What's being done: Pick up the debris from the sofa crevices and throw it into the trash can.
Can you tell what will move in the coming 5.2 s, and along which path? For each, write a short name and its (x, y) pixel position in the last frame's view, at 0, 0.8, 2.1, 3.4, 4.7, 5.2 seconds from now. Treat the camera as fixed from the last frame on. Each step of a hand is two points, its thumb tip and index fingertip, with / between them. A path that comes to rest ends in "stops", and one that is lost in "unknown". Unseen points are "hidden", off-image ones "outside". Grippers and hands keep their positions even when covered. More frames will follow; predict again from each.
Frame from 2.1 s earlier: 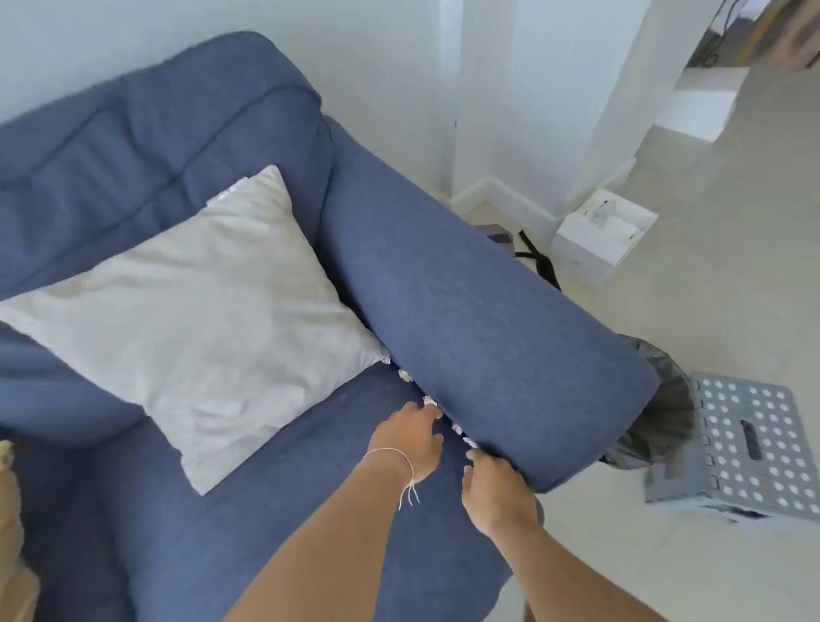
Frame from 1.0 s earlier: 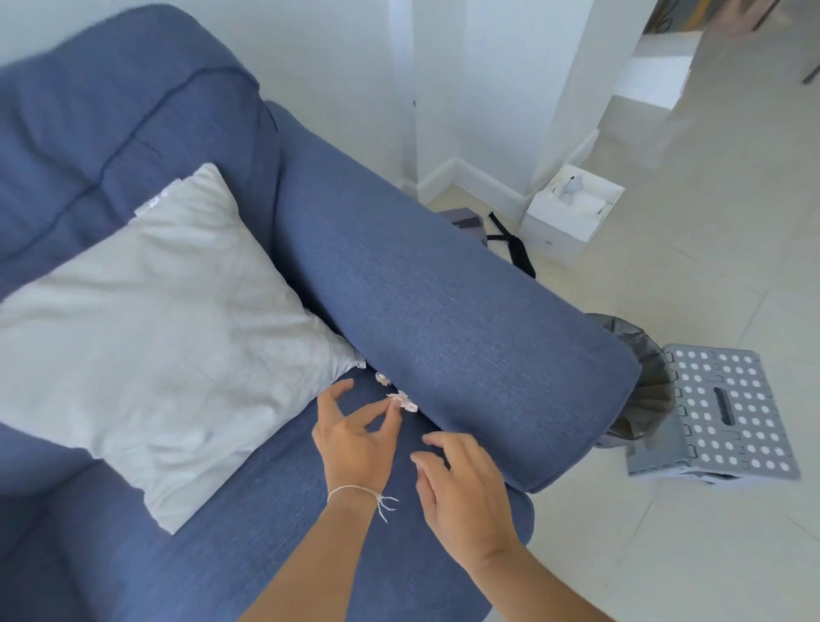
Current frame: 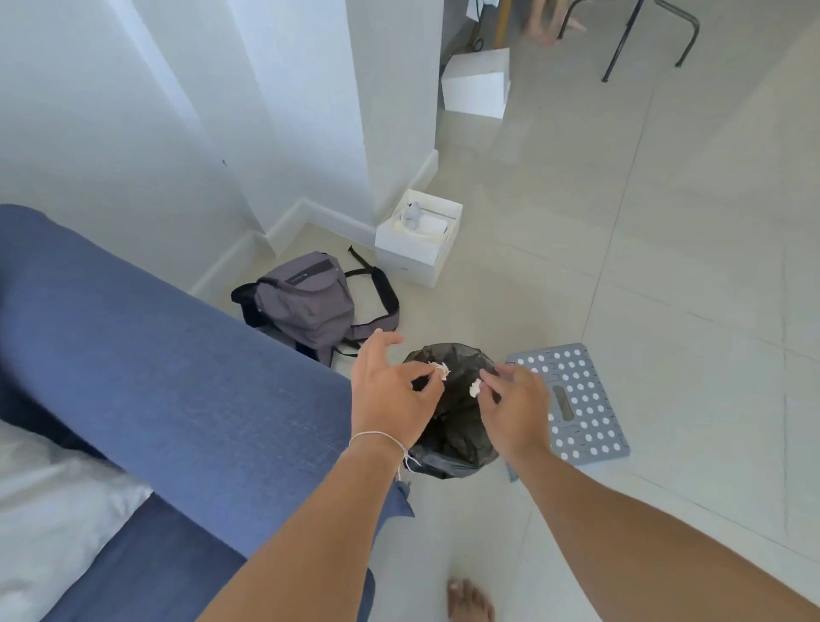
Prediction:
white paper scrap: (191, 496) (191, 496) (191, 496) (105, 569) (448, 362) (452, 377)
white paper scrap: (218, 521) (218, 521) (218, 521) (143, 583) (453, 393) hidden
left hand: (438, 372)/(438, 371) (464, 372)/(450, 358) outside (100, 566)/(109, 569) (441, 352)/(438, 354) (459, 376)/(448, 364)
right hand: (488, 389)/(484, 377) (510, 384)/(510, 371) (136, 609)/(156, 566) (156, 594)/(150, 589) (474, 382)/(489, 379) (500, 405)/(503, 391)

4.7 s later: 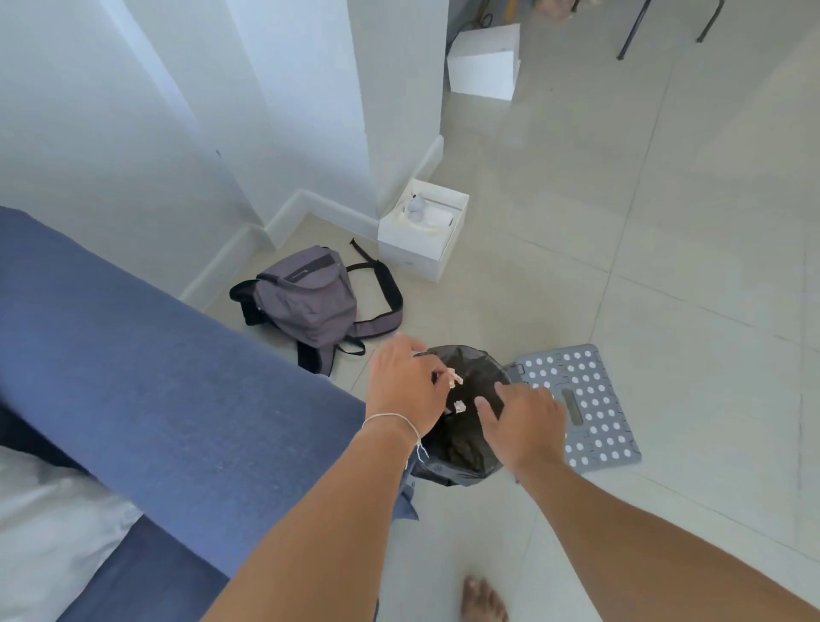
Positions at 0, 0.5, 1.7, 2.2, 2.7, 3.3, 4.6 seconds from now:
white paper scrap: hidden hidden hidden hidden hidden (97, 590) (462, 413)
left hand: (447, 367)/(444, 368) (466, 390)/(454, 375) outside (144, 537)/(154, 508) (125, 546)/(139, 505) (17, 621)/(45, 570) (361, 435)/(353, 405)
right hand: (482, 397)/(498, 391) (509, 420)/(512, 403) outside/(59, 597) (158, 544)/(171, 520) (165, 511)/(163, 523) (103, 599)/(106, 612) (463, 421)/(468, 400)

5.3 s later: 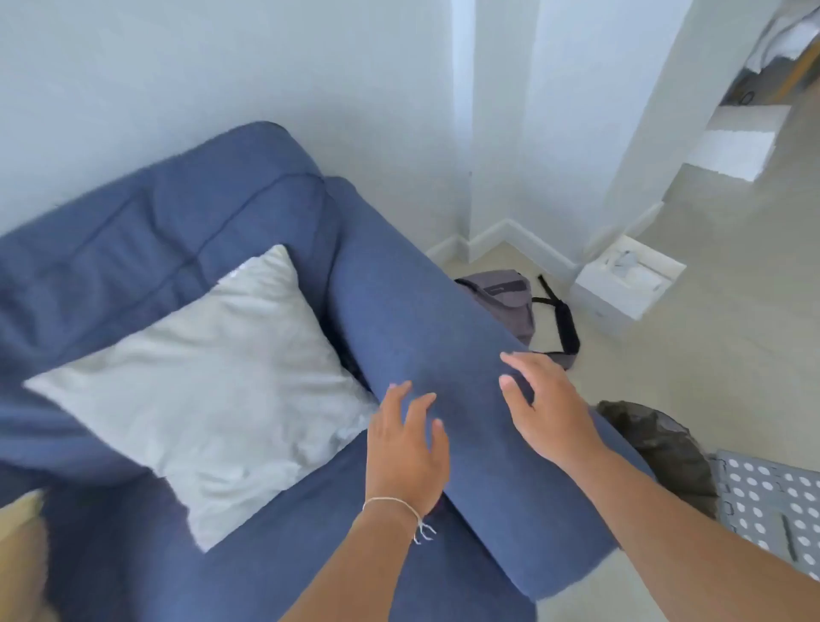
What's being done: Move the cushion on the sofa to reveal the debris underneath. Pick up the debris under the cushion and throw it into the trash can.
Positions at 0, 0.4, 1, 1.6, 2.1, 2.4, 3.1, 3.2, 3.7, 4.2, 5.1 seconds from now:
white square cushion: (218, 398) (218, 398) (263, 386) (290, 541) (293, 569) (294, 564) (299, 534) stops
white paper scrap: hidden hidden hidden (227, 414) (227, 414) (227, 414) (227, 414) (227, 414) (233, 410) (209, 403) (719, 404)
white paper scrap: hidden hidden hidden (266, 394) (266, 394) (266, 394) (266, 394) (265, 394) (270, 398) (252, 383) (714, 440)
left hand: (436, 423)/(434, 399) (135, 488)/(86, 466) (177, 446)/(166, 439) outside/(148, 611) (181, 587)/(172, 596) (171, 588)/(113, 603) (229, 430)/(218, 426) (241, 422)/(228, 423) (231, 416)/(240, 422) (216, 408)/(217, 416) (712, 403)/(696, 410)
right hand: (506, 377)/(502, 357) (322, 423)/(351, 387) (223, 413)/(256, 357) (253, 584)/(315, 493) (259, 542)/(311, 496) (276, 540)/(331, 492) (261, 395)/(276, 402) (263, 398)/(271, 404) (271, 403)/(276, 395) (253, 389)/(254, 380) (699, 443)/(705, 442)

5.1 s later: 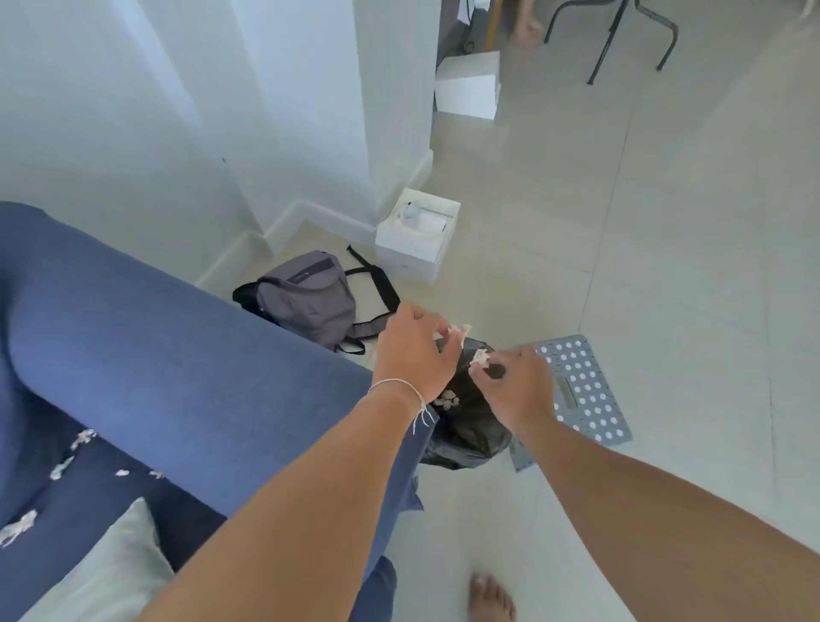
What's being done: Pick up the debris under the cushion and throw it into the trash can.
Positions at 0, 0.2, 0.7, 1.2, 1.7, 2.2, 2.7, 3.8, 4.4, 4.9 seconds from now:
white paper scrap: (17, 528) (17, 528) (17, 528) (17, 528) (17, 528) (43, 518) (52, 521) (443, 293) (466, 350) hidden
white paper scrap: (59, 471) (59, 471) (59, 471) (59, 471) (59, 471) (59, 471) (58, 480) (460, 312) hidden hidden
left hand: (457, 331)/(450, 342) (466, 340)/(459, 350) (472, 345)/(467, 327) (54, 448)/(41, 431) outside (33, 512)/(15, 534) (36, 528)/(33, 532) (440, 291)/(436, 299) (463, 337)/(451, 329) (368, 311)/(369, 301)
right hand: (471, 365)/(481, 361) (474, 388)/(500, 370) (518, 375)/(515, 386) (185, 358)/(192, 345) (10, 555)/(35, 529) (53, 492)/(77, 463) (60, 481)/(66, 476) (462, 310)/(459, 313) (542, 387)/(536, 410) (423, 325)/(416, 317)

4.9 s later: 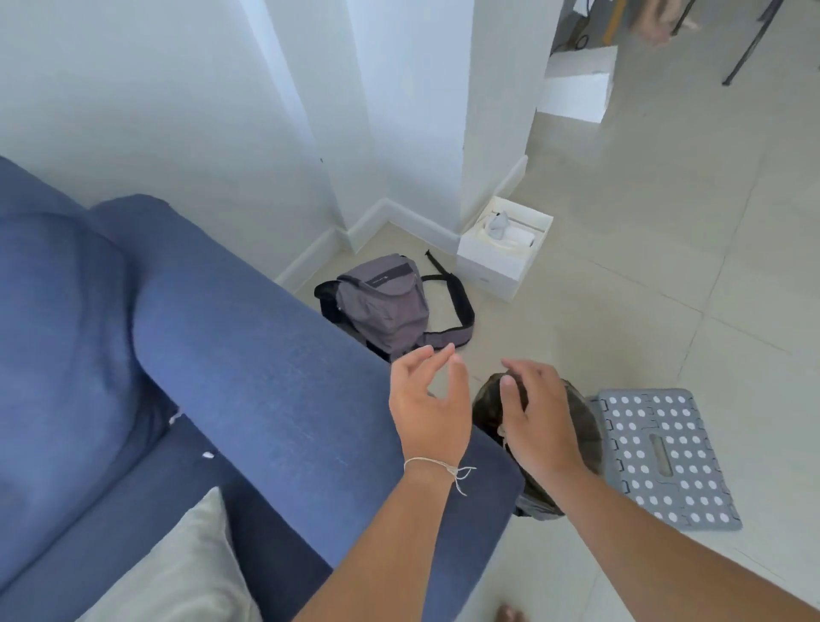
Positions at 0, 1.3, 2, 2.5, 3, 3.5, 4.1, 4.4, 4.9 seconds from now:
white paper scrap: hidden (210, 436) (77, 471) (458, 351) (545, 410) hidden hidden hidden hidden
white paper scrap: hidden (247, 455) (147, 472) (562, 381) hidden hidden hidden hidden hidden
left hand: (455, 356)/(456, 344) (217, 436)/(214, 435) (104, 465)/(104, 465) (476, 348)/(475, 353) (553, 407)/(542, 386) (510, 403)/(509, 374) (108, 555)/(134, 502) (15, 587)/(6, 550) (155, 454)/(152, 423)
right hand: (512, 375)/(502, 360) (232, 457)/(243, 464) (125, 488)/(118, 503) (542, 382)/(551, 388) (627, 464)/(614, 481) (652, 534)/(634, 532) (197, 461)/(200, 436) (104, 514)/(108, 487) (193, 426)/(167, 399)

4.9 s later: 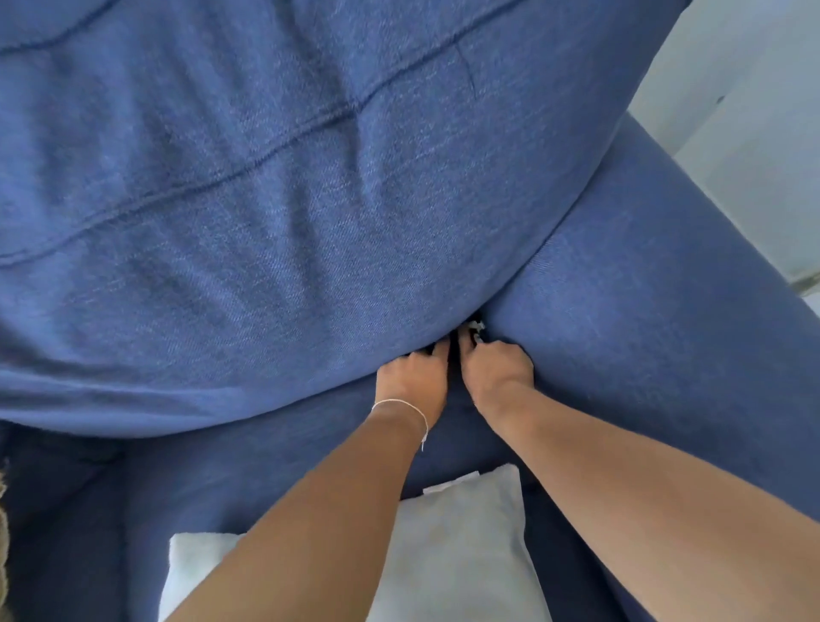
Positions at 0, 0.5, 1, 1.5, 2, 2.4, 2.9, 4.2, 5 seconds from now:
white paper scrap: (446, 350) (442, 367) (437, 385) (470, 450) outside outside outside hidden hidden
white paper scrap: (477, 330) (468, 357) (458, 387) (611, 428) outside outside hidden hidden hidden
white paper scrap: (489, 360) (489, 360) (489, 360) (489, 360) (489, 360) (489, 360) (489, 360) (489, 360) (473, 377)
left hand: (434, 370)/(442, 331) (424, 349)/(429, 358) (430, 406)/(431, 406) (468, 489)/(484, 509) outside outside outside (465, 383)/(451, 344) (437, 393)/(430, 363)
right hand: (485, 363)/(465, 313) (479, 346)/(470, 350) (481, 407)/(482, 398) (653, 433)/(647, 448) outside outside outside (499, 424)/(505, 352) (488, 397)/(486, 378)

